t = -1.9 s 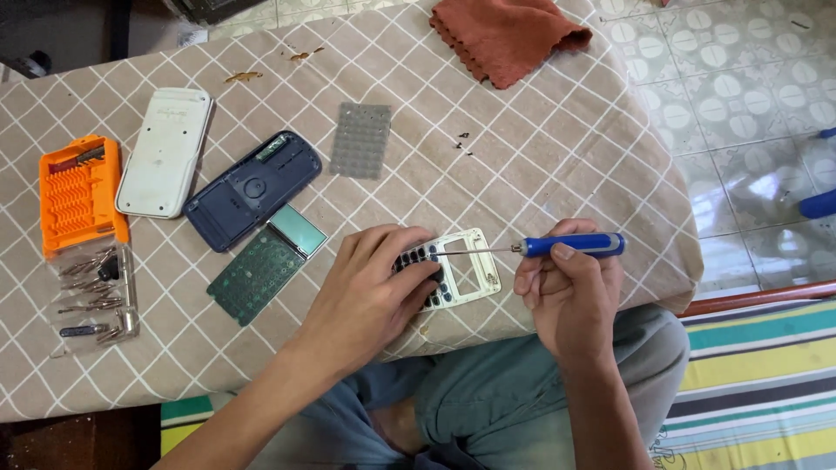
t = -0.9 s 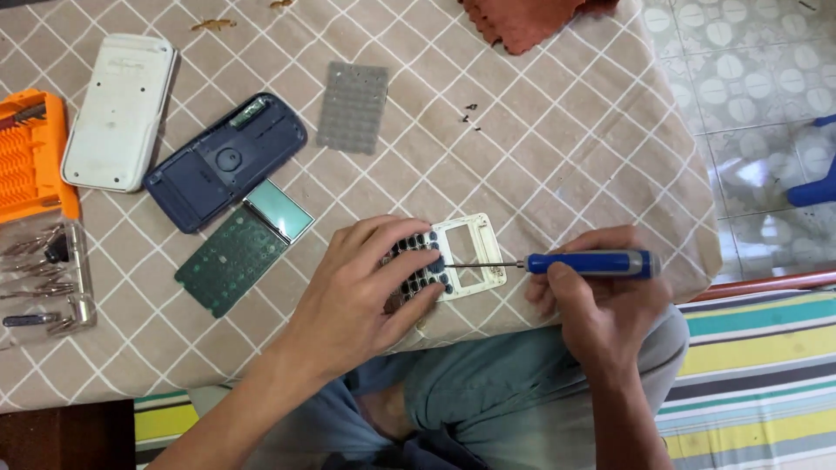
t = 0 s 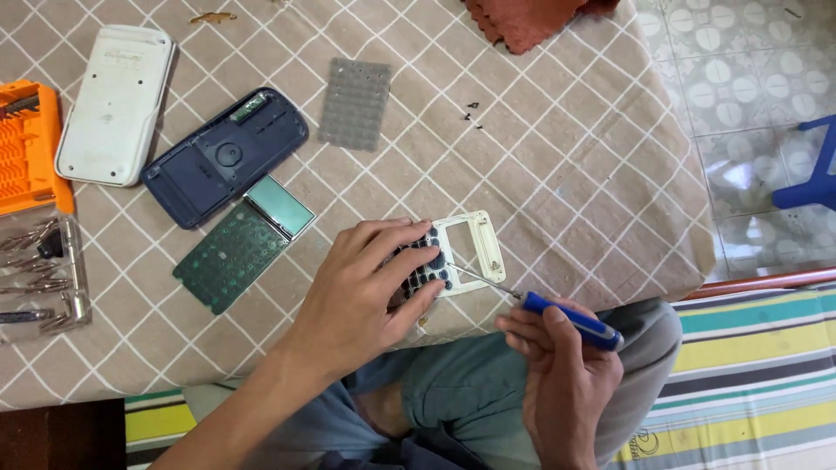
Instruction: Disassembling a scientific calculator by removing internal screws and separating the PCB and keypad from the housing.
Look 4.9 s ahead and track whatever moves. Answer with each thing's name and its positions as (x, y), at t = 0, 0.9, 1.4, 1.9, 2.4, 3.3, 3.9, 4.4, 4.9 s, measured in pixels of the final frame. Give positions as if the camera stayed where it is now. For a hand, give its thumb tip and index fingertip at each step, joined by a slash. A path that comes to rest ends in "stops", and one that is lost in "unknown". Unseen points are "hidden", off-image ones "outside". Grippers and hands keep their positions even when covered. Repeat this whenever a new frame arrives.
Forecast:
blue-handled screwdriver: (538, 304) (527, 301) (531, 292) (585, 291) (600, 297) (538, 254) (519, 243) (534, 246) (527, 250)
white calculator front housing: (428, 262) (424, 267) (423, 265) (441, 282) (441, 282) (411, 255) (412, 249) (413, 253) (415, 255)
round blue navigation button: (436, 261) (436, 261) (432, 263) hidden hidden (553, 112) stops
left hand: (436, 289)/(435, 253) (431, 294)/(432, 256) (421, 282)/(432, 258) (461, 242)/(466, 229) (559, 125)/(563, 126) (417, 259)/(420, 236) (416, 252)/(421, 231) stops
right hand: (557, 312)/(548, 300) (520, 315)/(536, 288) (540, 303)/(536, 283) (603, 307)/(594, 288) (622, 310)/(612, 292) (542, 268)/(550, 246) (514, 251)/(524, 230) (552, 251)/(542, 240) (523, 263)/(538, 240)

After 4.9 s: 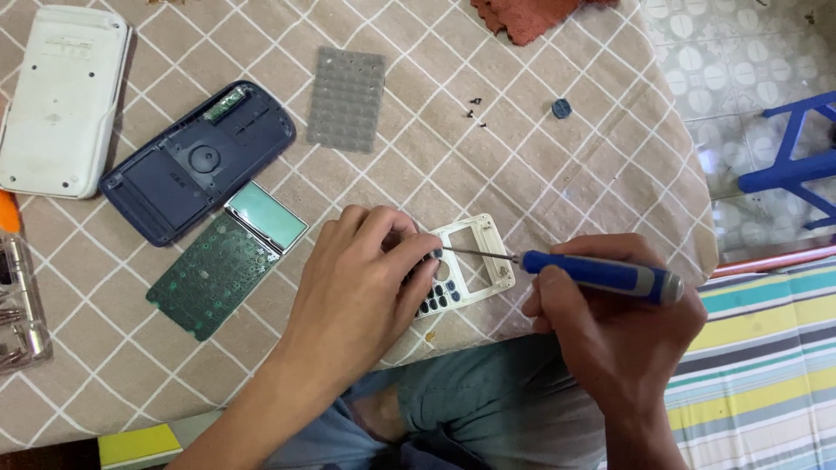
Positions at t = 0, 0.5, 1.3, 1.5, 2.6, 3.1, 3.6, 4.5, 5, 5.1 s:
blue-handled screwdriver: (551, 264) (542, 255) (550, 248) (546, 248) (655, 249) (657, 252) (562, 268) (525, 273) (541, 257) (539, 258)
white calculator front housing: (432, 272) (431, 272) (438, 275) (437, 275) (445, 291) (445, 291) (436, 286) (419, 270) stops
small blue key: (438, 253) (438, 253) (437, 252) (433, 251) hidden (552, 124) (537, 119) stops
left hand: (432, 266)/(434, 246) (431, 265)/(435, 247) (433, 264)/(436, 250) (431, 264)/(437, 250) (561, 128)/(559, 125) (573, 133)/(581, 117) (440, 288)/(435, 249) (428, 271)/(422, 239) stops
right hand: (547, 278)/(563, 253) (538, 265)/(548, 248) (566, 250)/(555, 241) (565, 249)/(546, 242) (668, 254)/(673, 241) (668, 254)/(674, 245) (568, 275)/(578, 260) (526, 275)/(545, 264) (557, 258)/(555, 253) (554, 258)/(553, 253)

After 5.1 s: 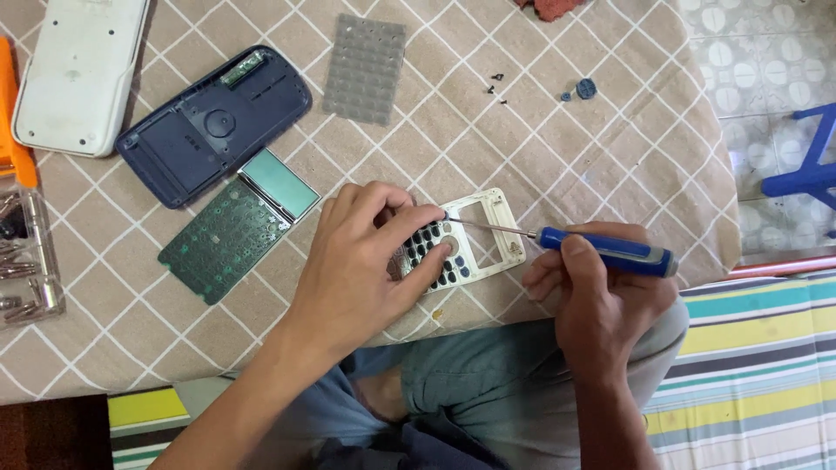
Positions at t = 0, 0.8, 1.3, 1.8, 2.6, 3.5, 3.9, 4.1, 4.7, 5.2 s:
blue-handled screwdriver: (559, 240) (548, 244) (585, 244) (714, 193) (705, 206) (567, 256) (557, 274) (560, 258) stops
white calculator front housing: (436, 249) (437, 251) (451, 249) (514, 269) (514, 269) (430, 256) (428, 255) (427, 255) (427, 257) (428, 262)
small blue key: (444, 215) (435, 217) hidden hidden (538, 104) stops
left hand: (445, 249)/(442, 215) (439, 231)/(435, 219) (445, 224)/(438, 212) (514, 203)/(521, 190) (554, 110)/(578, 83) (445, 295)/(446, 258) (446, 292)/(444, 258) (444, 291)/(445, 256) (444, 294)/(449, 263) (444, 293)/(449, 266)
right hand: (575, 240)/(573, 235) (557, 247)/(563, 238) (604, 245)/(602, 240) (748, 198)/(738, 192) (735, 210)/(730, 202) (584, 256)/(583, 246) (557, 279)/(572, 260) (574, 264)/(574, 247) (572, 252)/(565, 241) (571, 253)/(566, 241)

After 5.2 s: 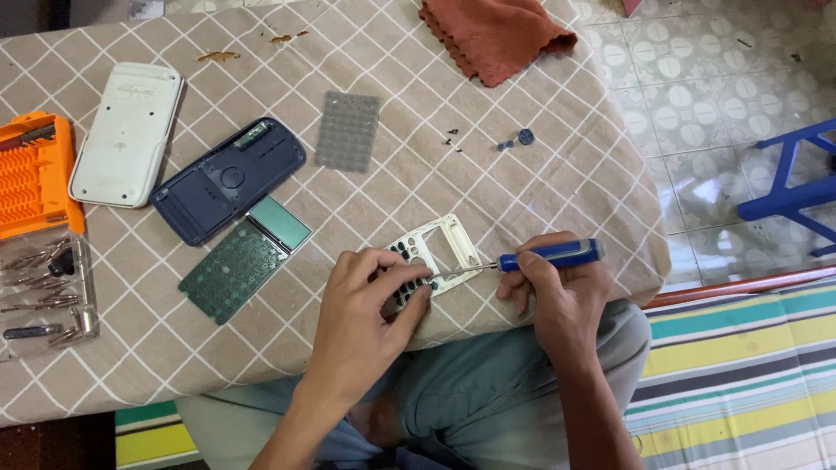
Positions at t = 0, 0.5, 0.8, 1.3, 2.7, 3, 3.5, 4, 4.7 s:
blue-handled screwdriver: (517, 261) (519, 264) (606, 246) (625, 240) (518, 259) (516, 260) (477, 298) (503, 333) (508, 339)
white calculator front housing: (410, 269) (411, 268) (429, 274) (429, 274) (398, 261) (399, 260) (401, 259) stops
small blue key: (427, 278) hidden hidden hidden (531, 129) stops
left hand: (425, 295)/(429, 273) (428, 289)/(425, 276) (453, 258)/(450, 248) (551, 143)/(555, 141) (411, 284)/(416, 272) (412, 282)/(415, 272) (413, 281)/(418, 268) (413, 285)/(418, 268) (421, 273)/(424, 261)
right hand: (528, 258)/(524, 249) (530, 261)/(528, 250) (633, 248)/(624, 236) (659, 239)/(639, 229) (534, 261)/(525, 248) (532, 260)/(525, 245) (469, 300)/(485, 286) (505, 343)/(520, 335) (528, 349)/(515, 338)

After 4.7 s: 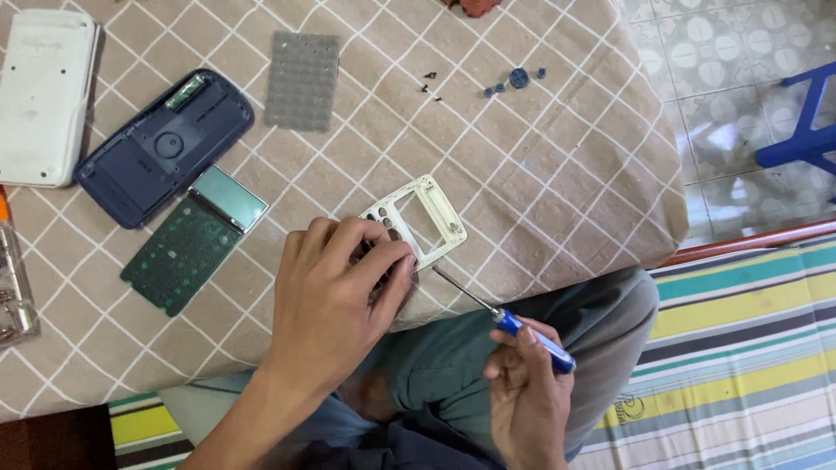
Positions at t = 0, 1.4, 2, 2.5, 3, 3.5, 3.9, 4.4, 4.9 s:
blue-handled screwdriver: (509, 324) (738, 159) (741, 166) (701, 181) (491, 241) (471, 235) (468, 230) (464, 237) (467, 243)
white calculator front housing: (391, 240) (390, 261) (390, 261) (390, 261) (378, 250) stops
left hand: (406, 262)/(408, 247) (583, 78)/(588, 70) (587, 75)/(570, 88) (372, 214)/(386, 189) (378, 296)/(340, 219) (375, 286)/(346, 224) (378, 286)/(349, 223) (377, 287)/(350, 220) (356, 252)/(357, 225)
right hand: (531, 335)/(517, 322) (765, 173)/(757, 169) (777, 179)/(762, 176) (723, 196)/(717, 195) (506, 248)/(508, 240) (483, 233)/(489, 234) (481, 226)/(481, 224) (476, 237)/(477, 231) (475, 243)/(478, 236)

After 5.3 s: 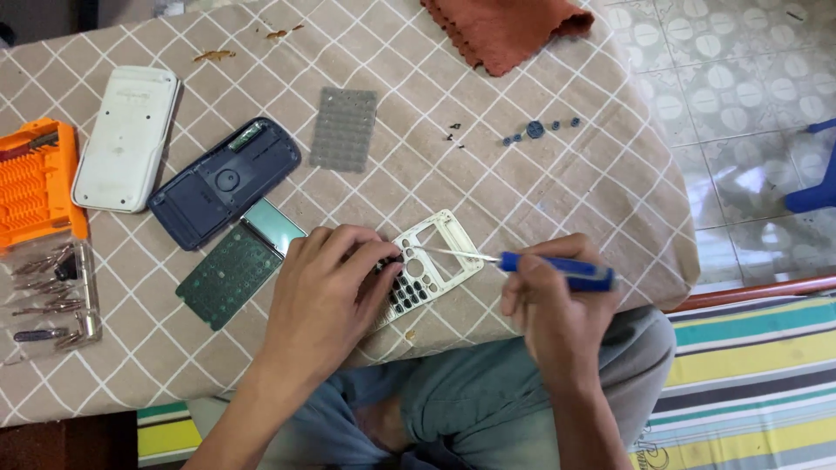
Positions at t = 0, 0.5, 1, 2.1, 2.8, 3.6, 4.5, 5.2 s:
blue-handled screwdriver: (517, 262) (697, 227) (677, 228) (469, 291) (455, 288) (582, 227) (624, 227) (633, 236)
white calculator front housing: (409, 275) (442, 297) (442, 297) (398, 277) (398, 274) (405, 290) stops
small black key: (396, 258) hidden hidden (522, 160) stops
small black key: hidden hidden hidden (377, 255) (377, 255) hidden (509, 168) hidden
left hand: (393, 273)/(395, 250) (536, 184)/(533, 170) (536, 157)/(536, 150) (374, 274)/(381, 252) (372, 269)/(378, 246) (378, 261)/(378, 249) (515, 169)/(512, 164) (518, 182)/(540, 147)
right hand: (529, 260)/(528, 258) (721, 229)/(721, 241) (704, 230)/(703, 233) (471, 293)/(483, 287) (459, 289)/(474, 287) (602, 229)/(611, 234) (659, 231)/(650, 239) (666, 243)/(661, 246)

